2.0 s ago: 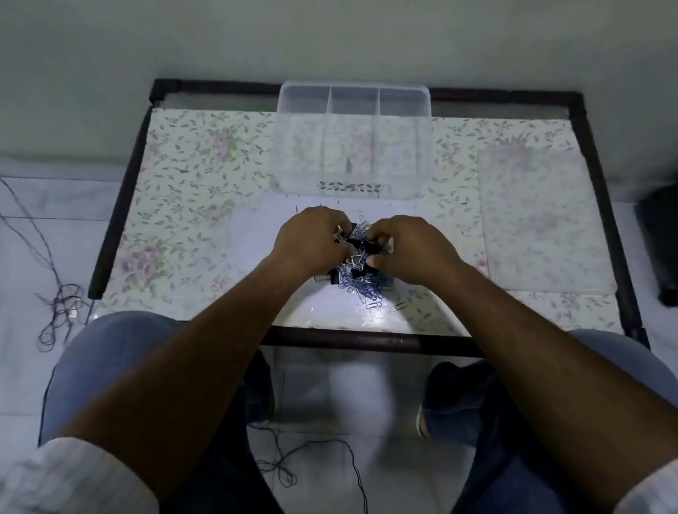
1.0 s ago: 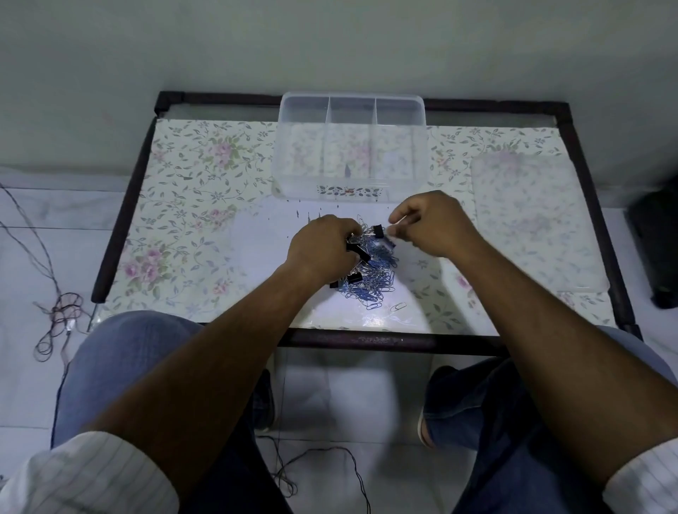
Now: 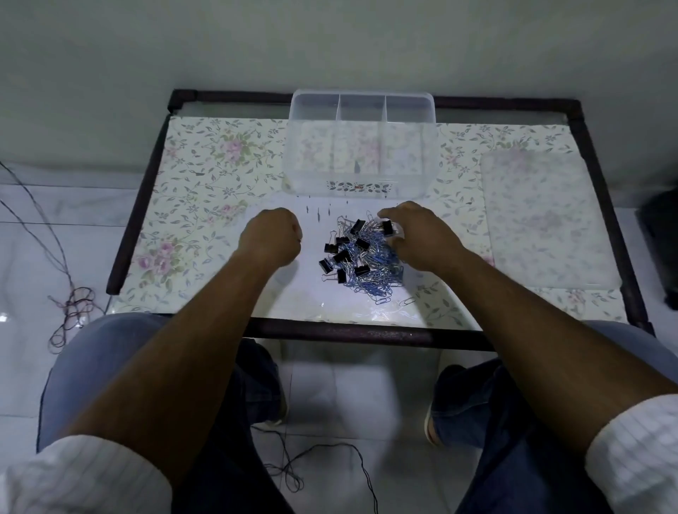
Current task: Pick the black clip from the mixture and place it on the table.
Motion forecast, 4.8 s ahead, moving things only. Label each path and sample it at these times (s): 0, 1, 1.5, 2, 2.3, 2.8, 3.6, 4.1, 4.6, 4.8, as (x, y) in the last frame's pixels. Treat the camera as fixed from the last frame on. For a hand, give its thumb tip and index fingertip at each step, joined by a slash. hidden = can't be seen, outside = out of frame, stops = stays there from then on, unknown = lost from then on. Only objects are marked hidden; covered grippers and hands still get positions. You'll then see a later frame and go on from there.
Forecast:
black binder clip: (388, 228) (416, 227) (432, 226) stops
black binder clip: hidden hidden hidden hidden hidden hidden (374, 259) (371, 259) (377, 229) (379, 217)
left hand: (286, 240)/(298, 244) (322, 275)/(328, 260) (332, 244)/(331, 244) (334, 258)/(327, 254) (340, 244)/(341, 245) (349, 220)/(345, 212) (318, 261)/(315, 248) (334, 286)/(333, 266) (345, 243)/(347, 252) (342, 235)/(348, 246)
right hand: (393, 240)/(384, 215) (422, 226)/(424, 201) (358, 275)/(351, 256) (348, 266)/(346, 246) (354, 252)/(352, 234) (372, 225)/(370, 213) (366, 279)/(363, 267) (366, 278)/(364, 268) (373, 233)/(366, 232) (384, 223)/(377, 214)

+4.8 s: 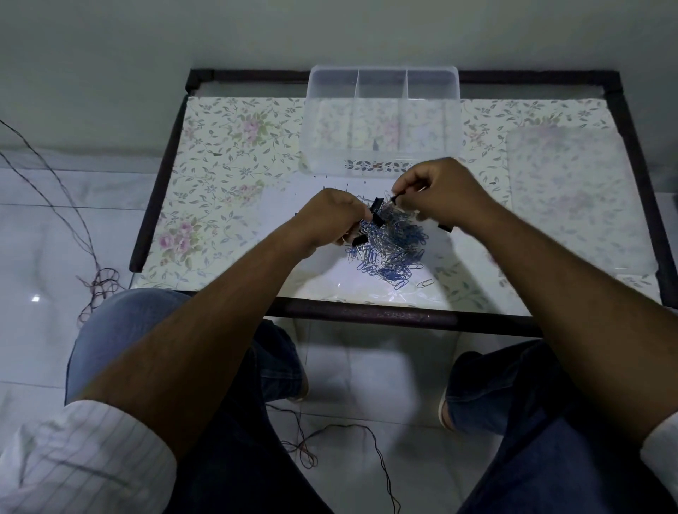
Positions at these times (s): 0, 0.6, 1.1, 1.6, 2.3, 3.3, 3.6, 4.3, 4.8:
black binder clip: (398, 195) hidden hidden hidden (445, 207) (445, 207) (445, 207) (445, 207) hidden
black binder clip: hidden (377, 220) (377, 220) (377, 220) (378, 227) (444, 209) (451, 210) (467, 213) (467, 213)
black binder clip: (346, 228) (346, 228) (346, 228) (345, 227) (345, 227) (344, 227) (345, 225) (319, 228) (299, 230)
left hand: (360, 214)/(366, 225) (336, 202)/(337, 200) (329, 221)/(326, 213) (359, 246)/(352, 245) (339, 210)/(346, 218) (310, 220)/(314, 205) (358, 225)/(341, 223) (305, 216)/(303, 206) (369, 215)/(362, 219)
right hand: (403, 201)/(396, 193) (457, 207)/(449, 204) (427, 214)/(427, 197) (408, 235)/(403, 215) (384, 233)/(372, 224) (452, 216)/(449, 199) (416, 212)/(417, 196) (357, 246)/(368, 224) (388, 234)/(390, 231)

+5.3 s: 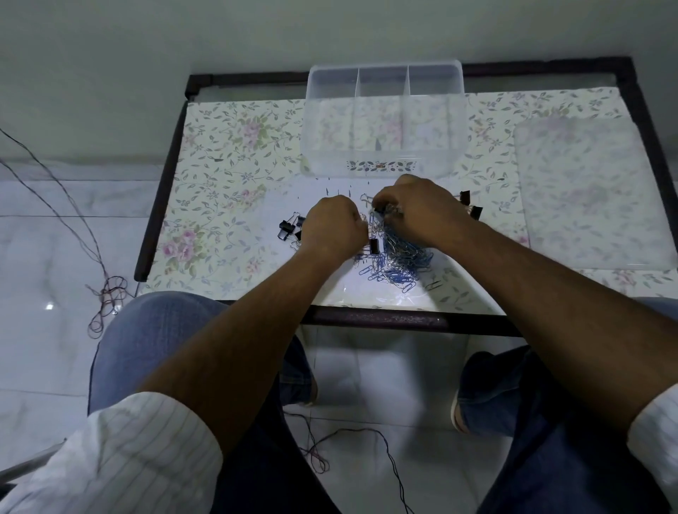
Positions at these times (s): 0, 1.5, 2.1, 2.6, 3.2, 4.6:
black binder clip: (381, 207) hidden (383, 199) (381, 207) (381, 205) (385, 187)
black binder clip: hidden (355, 216) (352, 202) hidden hidden hidden
left hand: (356, 224)/(350, 233) (351, 226)/(355, 213) (355, 214)/(349, 202) (359, 207)/(346, 192) (363, 206)/(351, 191) (352, 216)/(350, 220)
right hand: (390, 218)/(375, 205) (372, 231)/(367, 207) (381, 207)/(384, 205) (386, 193)/(382, 185) (387, 183)/(379, 175) (378, 196)/(381, 183)

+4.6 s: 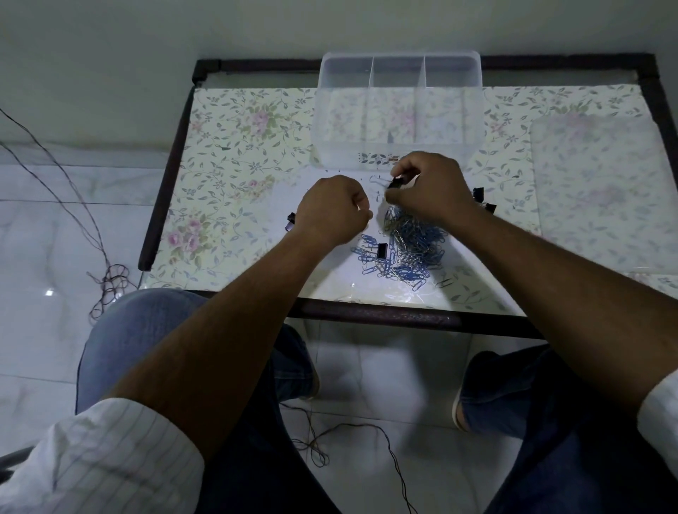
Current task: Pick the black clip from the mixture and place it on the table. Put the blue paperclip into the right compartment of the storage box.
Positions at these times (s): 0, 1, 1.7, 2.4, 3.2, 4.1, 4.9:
black binder clip: (398, 181) hidden hidden hidden (499, 202) stops
black binder clip: (381, 251) (393, 215) (424, 202) (462, 210) (502, 219) stops
left hand: (363, 210)/(361, 214) (394, 229)/(402, 214) (382, 205)/(391, 204) (382, 226)/(375, 207) (392, 214)/(378, 189) (377, 261)/(362, 217) (397, 262)/(393, 224)
right hand: (390, 190)/(394, 177) (395, 223)/(409, 229) (426, 202)/(422, 200) (405, 244)/(421, 203) (373, 256)/(387, 203) (417, 300)/(416, 209) (403, 282)/(402, 219)

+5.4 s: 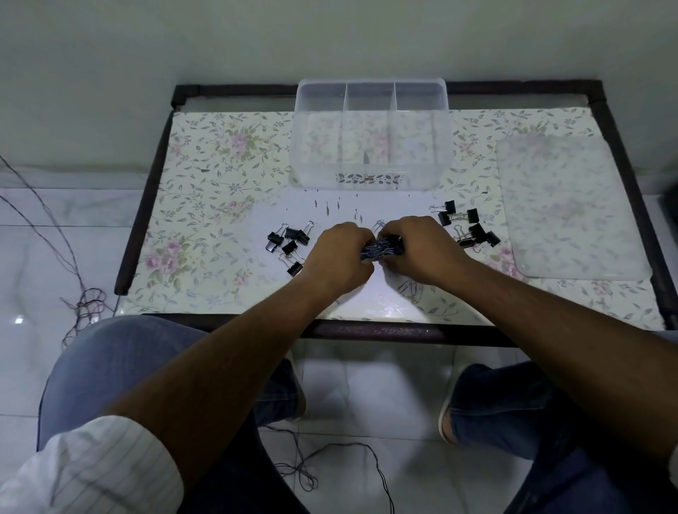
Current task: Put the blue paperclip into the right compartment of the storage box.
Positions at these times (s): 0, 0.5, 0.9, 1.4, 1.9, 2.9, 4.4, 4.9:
bunch of blue paperclips: (381, 249) (378, 241) (386, 233) (427, 150) (426, 139) (419, 147) stops
small bunch of blue paperclips: hidden hidden hidden (377, 256) (377, 256) (377, 256) (384, 242) (412, 173)
left hand: (365, 260)/(366, 255) (358, 244)/(357, 245) (364, 236)/(361, 231) (402, 165)/(402, 161) (412, 132)/(415, 128) (360, 296)/(338, 249) (366, 245)/(365, 253) (395, 184)/(391, 189)
right hand: (384, 259)/(382, 248) (394, 245)/(393, 236) (402, 235)/(396, 228) (442, 138)/(442, 131) (436, 119)/(436, 127) (412, 306)/(423, 258) (395, 245)/(390, 239) (424, 179)/(424, 169)

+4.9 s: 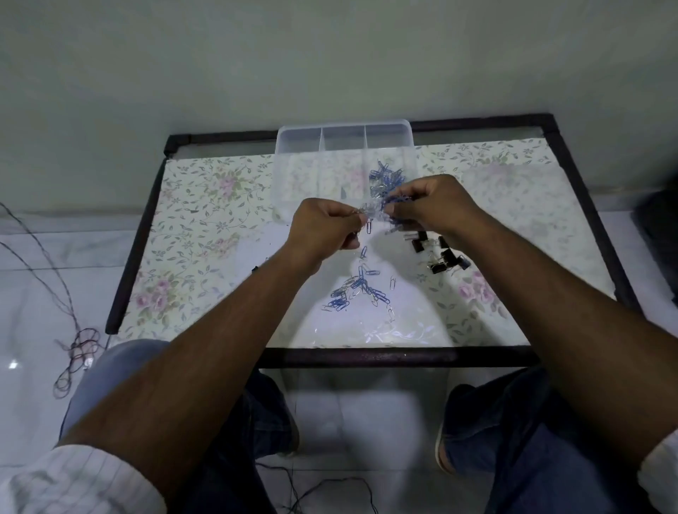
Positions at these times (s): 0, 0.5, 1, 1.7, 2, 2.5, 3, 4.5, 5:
small bunch of blue paperclips: (379, 208) (386, 171) (384, 182) stops
few blue paperclips: (356, 289) (356, 289) (356, 289) (353, 275) (352, 268) (357, 281) (362, 281) (363, 285) (387, 174)
left hand: (363, 219)/(360, 223) (378, 179)/(373, 180) (358, 197)/(360, 187) (336, 281)/(341, 279) (339, 266)/(335, 251) (345, 285)/(336, 263) (347, 288)/(338, 288) (347, 292)/(344, 289) (371, 196)/(366, 193)
right hand: (389, 213)/(389, 204) (394, 170)/(396, 172) (392, 185)/(391, 181) (366, 280)/(367, 275) (350, 268)/(366, 239) (357, 303)/(368, 249) (363, 295)/(362, 274) (384, 285)/(379, 277) (400, 176)/(406, 171)

